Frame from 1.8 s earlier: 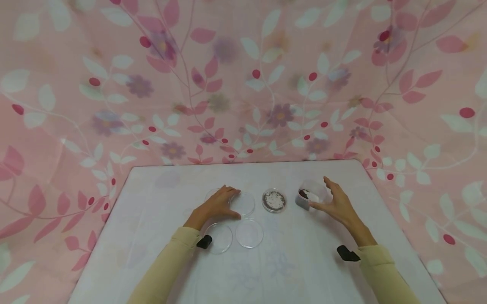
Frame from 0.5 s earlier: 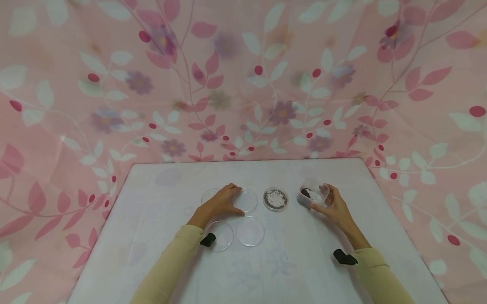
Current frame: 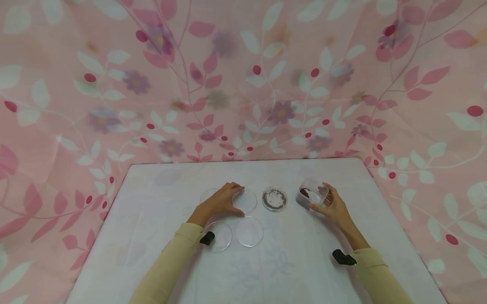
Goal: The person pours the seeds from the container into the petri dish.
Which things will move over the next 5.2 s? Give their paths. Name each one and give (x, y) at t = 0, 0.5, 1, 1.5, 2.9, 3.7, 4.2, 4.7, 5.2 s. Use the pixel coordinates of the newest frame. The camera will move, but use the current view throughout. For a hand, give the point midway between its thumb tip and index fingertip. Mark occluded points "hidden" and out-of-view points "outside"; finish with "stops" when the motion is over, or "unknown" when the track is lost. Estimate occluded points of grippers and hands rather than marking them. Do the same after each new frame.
clear plastic seed container: (312, 194) (312, 194) (312, 191) (300, 181) (260, 187) (254, 189) stops
right hand: (316, 195) (316, 195) (316, 192) (301, 181) (262, 187) (257, 189) stops

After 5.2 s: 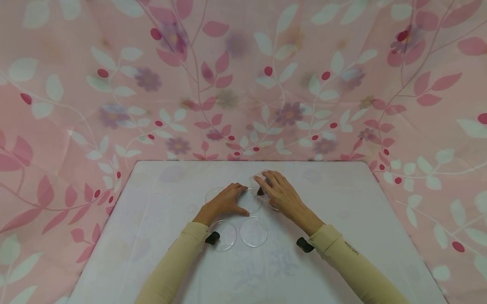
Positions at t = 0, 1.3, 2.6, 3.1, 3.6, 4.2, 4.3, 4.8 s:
clear plastic seed container: (262, 187) (262, 188) (262, 187) (268, 185) (281, 183) (303, 183) (306, 185) (315, 193)
right hand: (261, 188) (260, 188) (264, 187) (271, 186) (282, 183) (304, 183) (307, 185) (316, 191)

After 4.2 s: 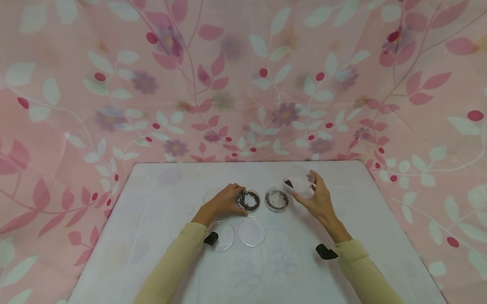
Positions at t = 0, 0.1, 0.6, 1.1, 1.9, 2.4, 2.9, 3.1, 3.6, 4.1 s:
clear plastic seed container: (299, 182) (302, 184) (311, 192) (313, 197) stops
right hand: (301, 183) (303, 184) (313, 190) (315, 194) (317, 196) (310, 192) (275, 204) (260, 216) (245, 234) (245, 234)

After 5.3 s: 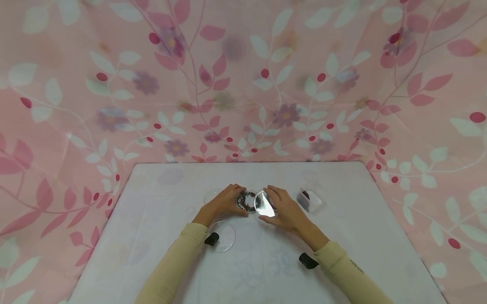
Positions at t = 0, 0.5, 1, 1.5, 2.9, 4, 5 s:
clear petri dish lid: (266, 203) (271, 197) (274, 196) (273, 197) (260, 199) (248, 199) (246, 202)
right hand: (261, 205) (266, 196) (265, 195) (263, 197) (250, 199) (239, 202) (236, 206)

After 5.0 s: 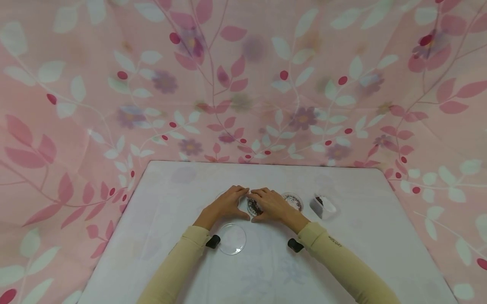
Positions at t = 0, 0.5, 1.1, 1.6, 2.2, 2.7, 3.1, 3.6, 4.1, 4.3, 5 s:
clear petri dish: (258, 206) (259, 206) (260, 206) (260, 207) (262, 207) (265, 213) stops
clear petri dish lid: (258, 204) (259, 205) (260, 205) (260, 206) (262, 207) (265, 212) stops
clear petri dish: (228, 203) (228, 203) (228, 203) (227, 203) (232, 204) (238, 205) stops
left hand: (248, 204) (247, 204) (228, 204) (222, 204) (228, 206) (233, 206) stops
right hand: (248, 209) (248, 210) (248, 210) (249, 211) (251, 211) (253, 216) (257, 214) (313, 188) (333, 200) (334, 204) (332, 204)

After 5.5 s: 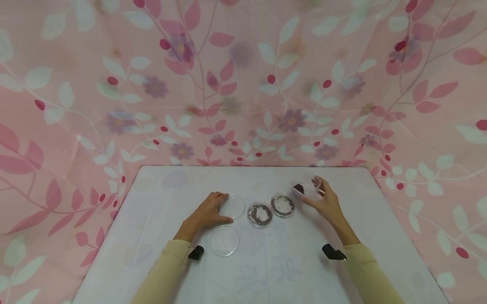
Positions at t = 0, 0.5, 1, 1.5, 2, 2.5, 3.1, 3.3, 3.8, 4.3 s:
clear plastic seed container: (307, 188) (282, 184) (264, 186) (253, 193) (246, 196) stops
right hand: (307, 188) (279, 183) (262, 188) (253, 194) (246, 197) (244, 198) (243, 197) stops

